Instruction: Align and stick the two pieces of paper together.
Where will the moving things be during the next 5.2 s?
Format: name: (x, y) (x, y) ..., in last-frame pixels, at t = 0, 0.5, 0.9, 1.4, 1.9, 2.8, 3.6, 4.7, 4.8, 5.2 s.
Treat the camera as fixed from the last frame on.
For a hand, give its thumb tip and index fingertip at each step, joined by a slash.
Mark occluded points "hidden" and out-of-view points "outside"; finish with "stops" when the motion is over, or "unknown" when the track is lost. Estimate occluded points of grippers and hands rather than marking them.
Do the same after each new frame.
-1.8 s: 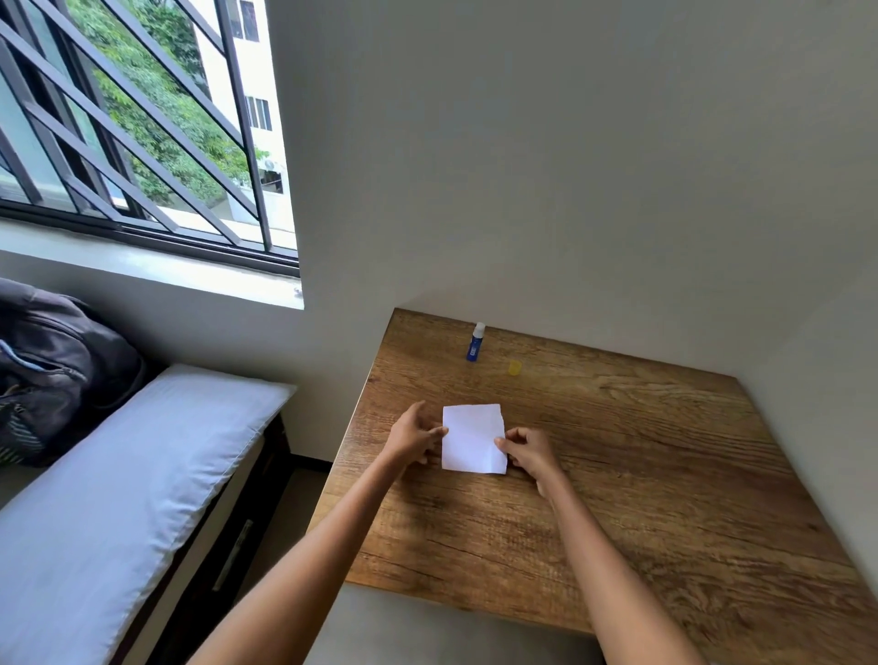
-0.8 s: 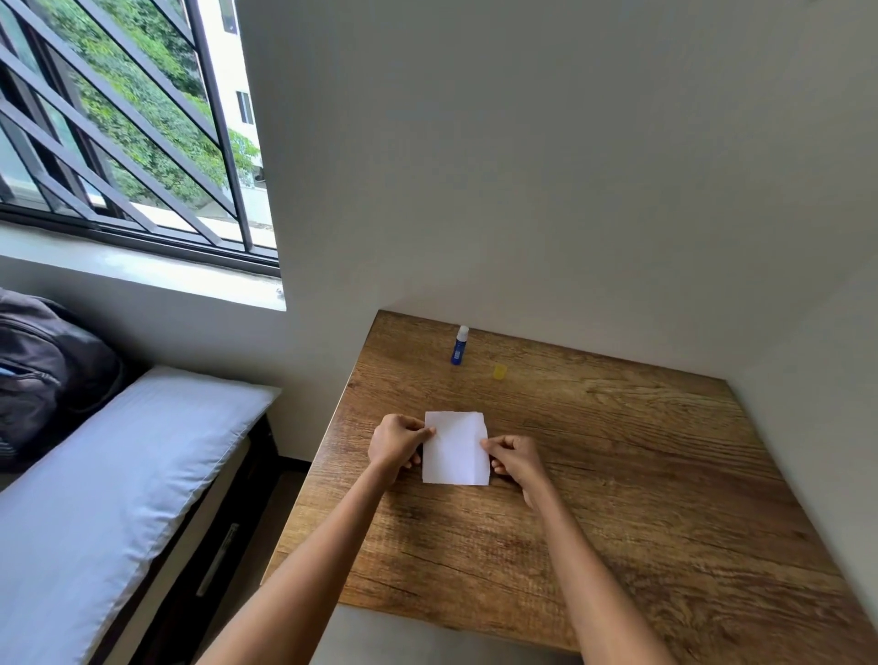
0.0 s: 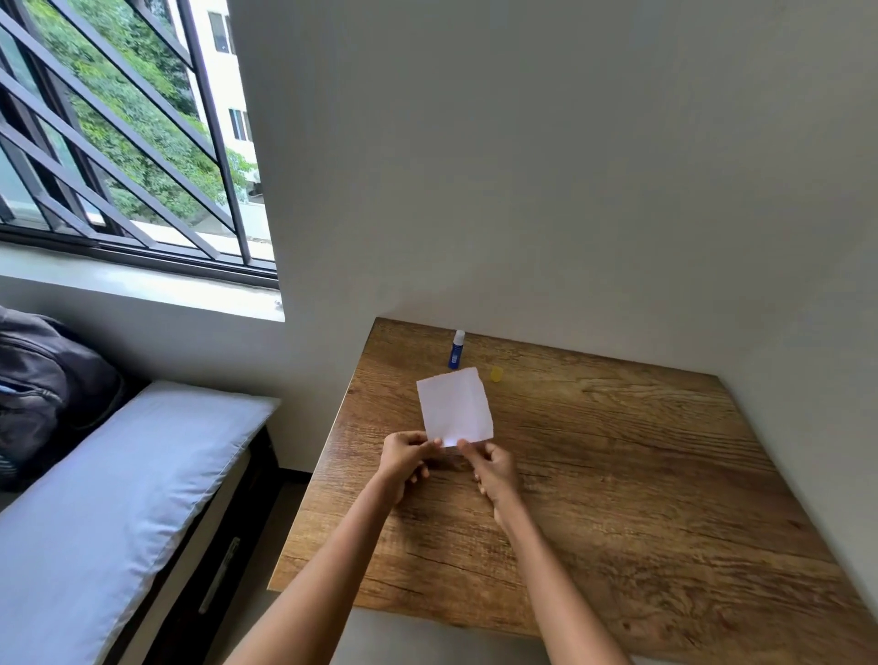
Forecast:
white paper sheets stuck together: (456, 407) (461, 417) (460, 425) (468, 443) (468, 441) (473, 440) (486, 384) (504, 356) (504, 355) (495, 357)
left hand: (441, 440)/(441, 444) (446, 450)/(447, 453) (449, 439)/(445, 446) (451, 452)/(445, 460) (452, 451)/(443, 460) (443, 420)/(443, 424) (470, 362)/(469, 368) (479, 344)/(476, 356) (475, 343)/(473, 356) (464, 345)/(463, 359)
right hand: (458, 438)/(462, 448) (482, 437)/(481, 444) (487, 439)/(482, 446) (479, 436)/(480, 437) (488, 402)/(480, 420) (440, 402)/(442, 403) (483, 350)/(489, 357) (530, 345)/(528, 375) (539, 342)/(527, 369) (521, 356)/(514, 376)

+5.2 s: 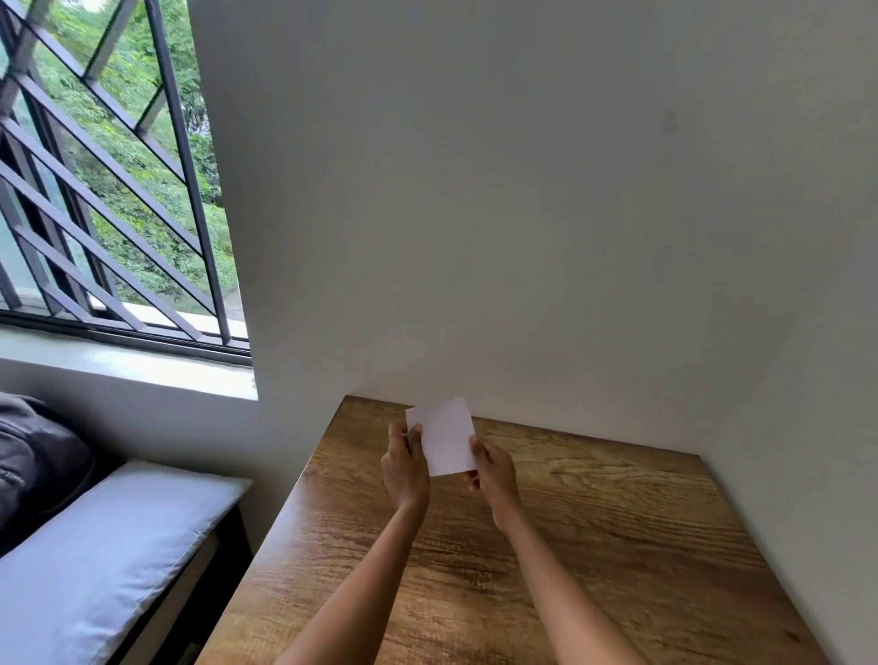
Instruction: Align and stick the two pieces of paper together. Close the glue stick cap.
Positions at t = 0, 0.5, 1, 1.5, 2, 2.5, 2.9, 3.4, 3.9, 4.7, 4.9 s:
white paper sheets stuck together: (443, 437) (438, 448) (448, 470) (444, 484) (428, 489) (416, 497) (426, 509) (508, 519) (586, 493) stops
left hand: (412, 426)/(412, 440) (406, 435)/(405, 450) (422, 449)/(419, 466) (429, 444)/(423, 464) (400, 448)/(400, 470) (392, 455)/(385, 480) (399, 468)/(395, 490) (494, 480)/(485, 500) (561, 472)/(552, 464) (538, 464)/(541, 466) (477, 460)/(481, 455)
right hand: (469, 436)/(463, 458) (473, 450)/(458, 468) (461, 433)/(460, 453) (474, 444)/(461, 475) (436, 475)/(444, 500) (442, 515)/(430, 529) (453, 524)/(443, 531) (541, 521)/(522, 536) (616, 490)/(610, 501) (597, 469)/(597, 489) (503, 448)/(504, 458)

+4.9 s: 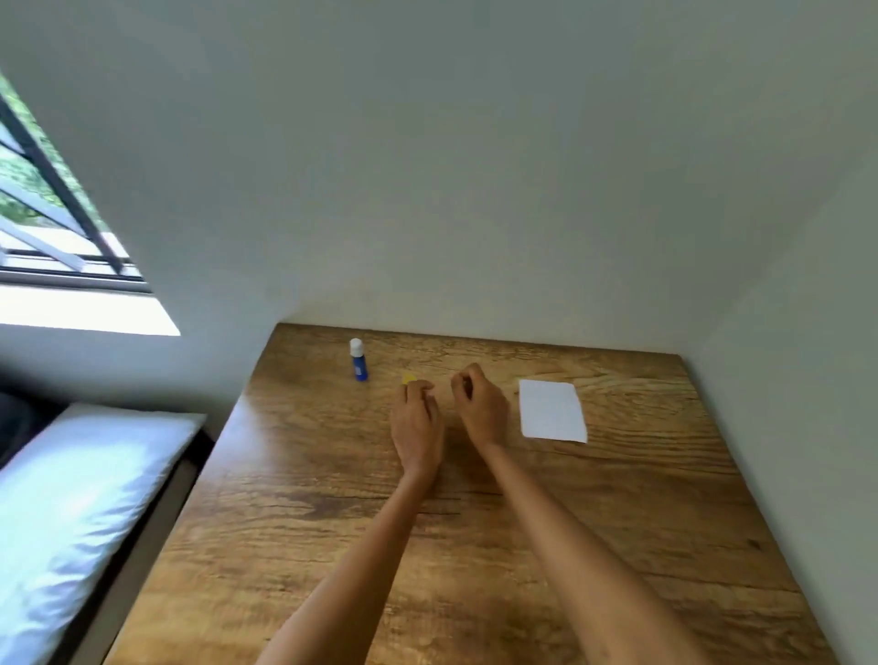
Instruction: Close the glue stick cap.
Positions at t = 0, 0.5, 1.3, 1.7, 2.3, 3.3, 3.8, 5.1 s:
blue glue stick: (358, 361) (356, 357) (341, 322) (327, 332) (374, 306) (393, 253) (398, 263) (407, 268)
left hand: (424, 394)/(429, 387) (363, 362)/(347, 352) (338, 323)/(351, 313) (326, 336)/(340, 332) (369, 308)/(380, 299) (393, 253)/(403, 245) (396, 263)/(406, 253) (401, 272)/(407, 254)
right hand: (455, 378)/(455, 388) (374, 358)/(372, 356) (339, 359)/(337, 357) (305, 362)/(327, 384) (353, 340)/(351, 350) (382, 284)/(390, 294) (385, 290)/(384, 294) (393, 292)/(415, 293)

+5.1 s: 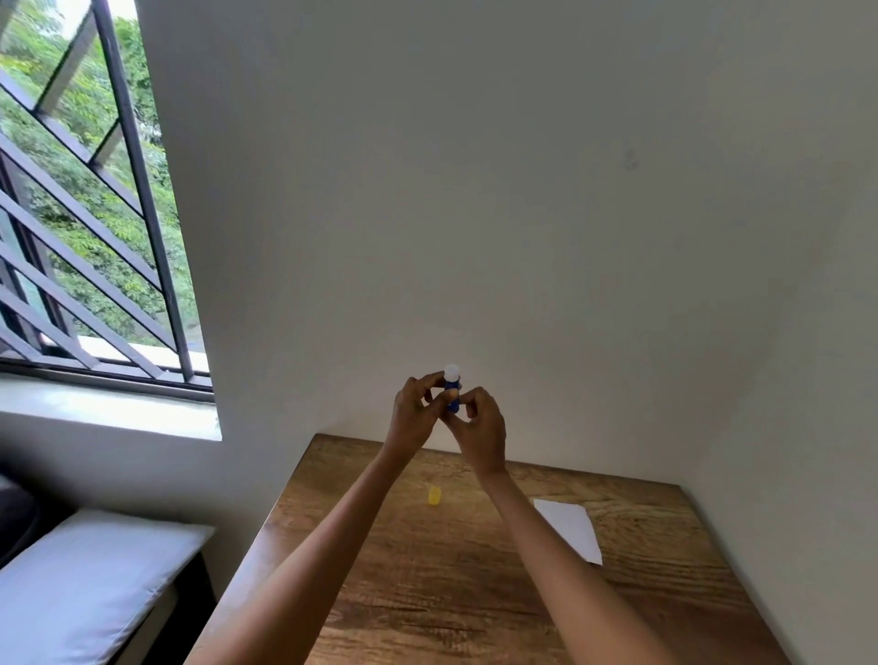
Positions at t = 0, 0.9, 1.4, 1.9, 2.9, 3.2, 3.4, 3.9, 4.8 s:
blue glue stick: (451, 388) (445, 418) (442, 415) (432, 412) (431, 430) (427, 431) (428, 436) (423, 437) (407, 493)
yellow glue stick cap: (434, 495) (434, 495) (434, 495) (434, 495) (434, 495) (434, 495) (434, 495) (434, 495) (433, 525)
left hand: (448, 390)/(452, 377) (442, 422)/(445, 406) (438, 421)/(439, 403) (431, 420)/(431, 402) (429, 441)/(431, 414) (425, 440)/(425, 419) (427, 446)/(426, 428) (424, 443)/(419, 429) (411, 500)/(407, 485)
right hand: (440, 405)/(457, 407) (437, 431)/(448, 430) (436, 432)/(444, 426) (435, 427)/(431, 416) (423, 445)/(435, 445) (424, 450)/(424, 443) (426, 456)/(435, 452) (421, 457)/(428, 457) (433, 479)/(436, 480)

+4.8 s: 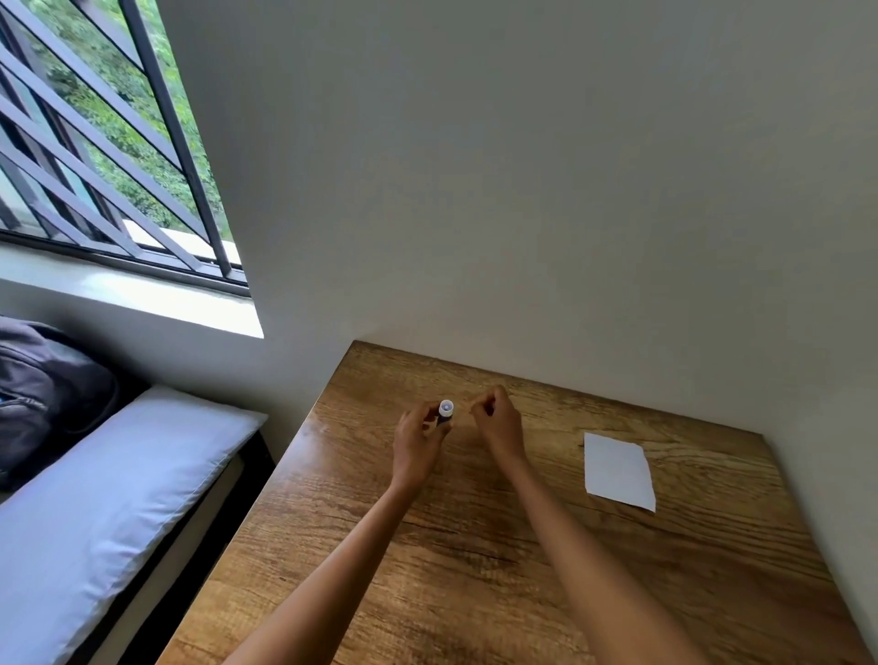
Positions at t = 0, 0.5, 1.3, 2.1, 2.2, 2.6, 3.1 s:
blue glue stick: (444, 415) (445, 421) (450, 421) (490, 395) (497, 391) (522, 406) (517, 415)
yellow glue stick cap: (470, 450) (469, 469) (469, 398) (502, 378) (509, 375) (526, 389) (522, 400)
left hand: (449, 424)/(446, 407) (449, 424)/(445, 412) (454, 423)/(455, 409) (493, 404)/(498, 407) (500, 400)/(503, 404) (524, 406)/(525, 393) (518, 420)/(521, 403)
right hand: (474, 403)/(478, 404) (457, 452)/(464, 441) (466, 398)/(470, 389) (486, 380)/(505, 375) (490, 376)/(512, 374) (519, 421)/(519, 400) (518, 420)/(515, 411)

